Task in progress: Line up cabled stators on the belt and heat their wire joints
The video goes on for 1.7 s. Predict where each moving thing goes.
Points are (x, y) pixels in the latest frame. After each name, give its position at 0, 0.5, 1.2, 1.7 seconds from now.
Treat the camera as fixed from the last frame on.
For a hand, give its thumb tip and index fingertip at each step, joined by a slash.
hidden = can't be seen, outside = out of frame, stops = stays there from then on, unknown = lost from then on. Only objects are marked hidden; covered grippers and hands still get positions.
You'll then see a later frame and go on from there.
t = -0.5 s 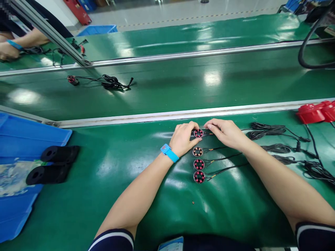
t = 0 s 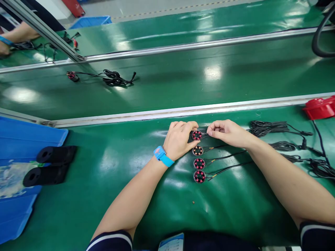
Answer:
left hand: (198, 140)/(198, 128) (198, 143)/(198, 130) (202, 137)/(201, 138) (194, 143)/(190, 138)
right hand: (208, 133)/(209, 136) (206, 132)/(205, 134) (209, 137)/(204, 130) (242, 126)/(241, 123)

